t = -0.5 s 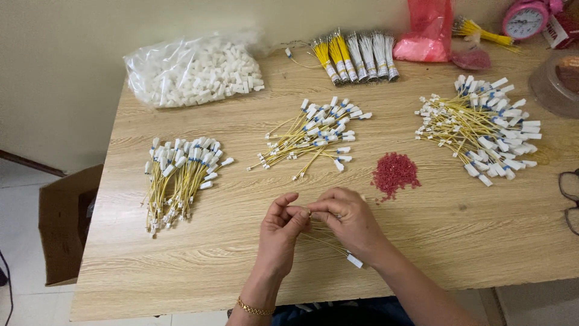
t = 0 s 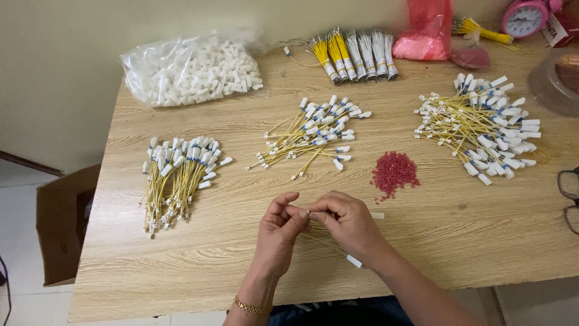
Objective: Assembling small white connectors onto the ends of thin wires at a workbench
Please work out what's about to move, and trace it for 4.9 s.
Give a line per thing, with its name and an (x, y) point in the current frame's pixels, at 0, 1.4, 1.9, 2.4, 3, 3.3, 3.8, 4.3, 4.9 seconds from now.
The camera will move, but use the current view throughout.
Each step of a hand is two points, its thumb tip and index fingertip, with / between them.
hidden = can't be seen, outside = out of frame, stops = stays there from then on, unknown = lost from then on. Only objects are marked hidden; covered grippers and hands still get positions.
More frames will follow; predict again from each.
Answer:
yellow wire with white connectors: (333, 215) (326, 235) (309, 220) (315, 207) stops
yellow wire with white connectors: hidden hidden hidden hidden hidden hidden (278, 157) (280, 158) (260, 156)
left hand: (304, 214)/(297, 197) (307, 220)/(301, 196) (305, 220)/(304, 201) (267, 190)/(265, 190) (250, 173)/(245, 170) (246, 173)/(242, 174) (251, 176)/(247, 174) (248, 176)/(245, 176) (223, 163)/(223, 158)
right hand: (310, 214)/(309, 212) (319, 219)/(309, 215) (312, 219)/(302, 217) (348, 205)/(335, 199) (375, 188)/(376, 184) (371, 181)/(373, 181) (376, 187)/(373, 181) (348, 194)/(351, 193) (352, 191)/(353, 190)

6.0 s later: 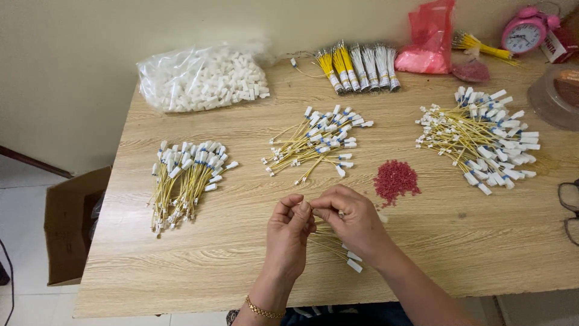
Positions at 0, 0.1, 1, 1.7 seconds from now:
yellow wire with white connectors: (339, 213) (338, 211) (332, 213) (317, 211)
left hand: (306, 206)/(301, 200) (307, 206)/(301, 200) (309, 213)/(304, 200) (297, 221)/(293, 206)
right hand: (315, 209)/(310, 205) (314, 211)/(310, 205) (319, 214)/(312, 213) (346, 198)/(339, 189)

